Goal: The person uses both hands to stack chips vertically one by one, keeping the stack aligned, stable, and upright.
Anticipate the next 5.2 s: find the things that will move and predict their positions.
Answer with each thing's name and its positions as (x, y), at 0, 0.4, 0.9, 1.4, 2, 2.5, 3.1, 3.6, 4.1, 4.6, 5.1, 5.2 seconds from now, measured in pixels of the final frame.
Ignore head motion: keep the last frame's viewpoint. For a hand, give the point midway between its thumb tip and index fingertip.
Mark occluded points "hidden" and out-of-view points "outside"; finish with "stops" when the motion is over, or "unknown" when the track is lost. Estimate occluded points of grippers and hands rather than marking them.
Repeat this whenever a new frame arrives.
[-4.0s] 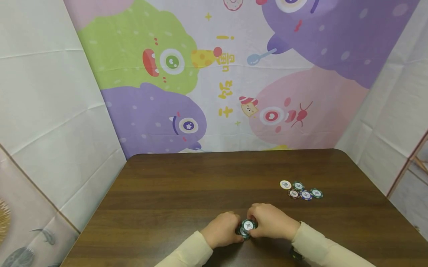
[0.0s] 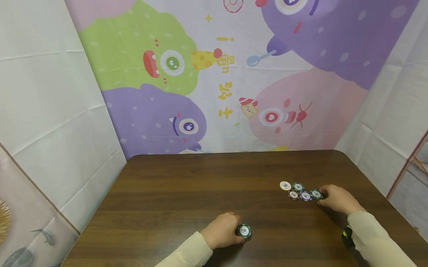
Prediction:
green poker chip: (316, 194) (316, 194) (316, 194) (316, 194) (317, 195) (315, 193) (296, 192) (275, 201) (256, 215) (248, 225) (245, 229) (245, 229)
right hand: (312, 193) (312, 195) (310, 193) (310, 192) (312, 196) (309, 193) (291, 190) (271, 198) (253, 213) (245, 222) (241, 226) (241, 226)

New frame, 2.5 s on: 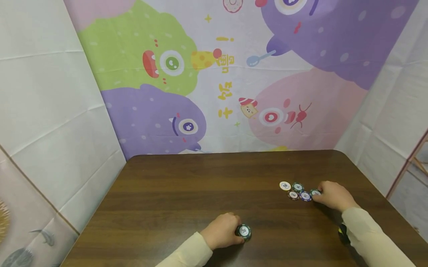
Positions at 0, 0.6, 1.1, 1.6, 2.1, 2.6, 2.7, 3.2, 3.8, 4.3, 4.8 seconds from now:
green poker chip: (315, 194) (296, 193) (275, 201) (256, 215) (248, 225) (244, 229) stops
right hand: (309, 193) (290, 190) (270, 198) (252, 213) (245, 222) (240, 226) (240, 226) (241, 227) (240, 227) (246, 215) (267, 193)

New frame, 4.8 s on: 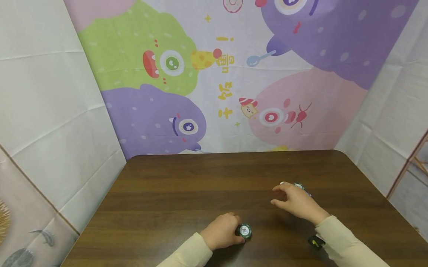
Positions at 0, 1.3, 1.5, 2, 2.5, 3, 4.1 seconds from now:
blue poker chip: (306, 196) (306, 196) (306, 196) (305, 196) (306, 197) (296, 194) (258, 212)
right hand: (267, 193) (299, 197) (299, 197) (300, 197) (301, 197) (292, 194) (254, 209)

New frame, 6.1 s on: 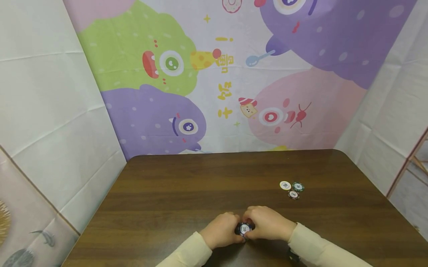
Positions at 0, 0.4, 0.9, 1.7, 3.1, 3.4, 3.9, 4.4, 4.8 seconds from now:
dark brown poker chip: (294, 194) (294, 194) (294, 194) (294, 194) (293, 194) (291, 194) (273, 196) (254, 211) (249, 220)
right hand: (241, 225) (248, 211) (272, 188) (289, 193) (288, 194) (286, 194) (270, 194) (252, 208) (246, 216)

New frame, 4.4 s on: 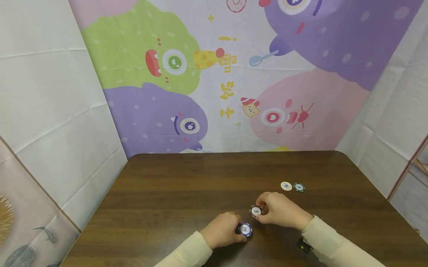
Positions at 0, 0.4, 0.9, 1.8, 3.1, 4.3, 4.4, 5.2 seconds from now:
dark brown poker chip: (255, 211) (250, 220) (247, 224) (246, 228) stops
right hand: (253, 208) (247, 216) (245, 220) (243, 226) (272, 187) (292, 188) stops

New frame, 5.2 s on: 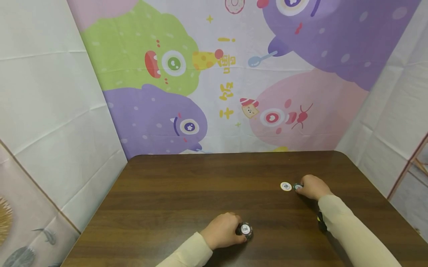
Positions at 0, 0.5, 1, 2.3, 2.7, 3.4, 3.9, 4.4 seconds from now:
green poker chip: (298, 188) (297, 189) (293, 187) (252, 211) (247, 220) (245, 228) stops
right hand: (294, 189) (294, 189) (288, 187) (249, 208) (244, 217) (242, 224) stops

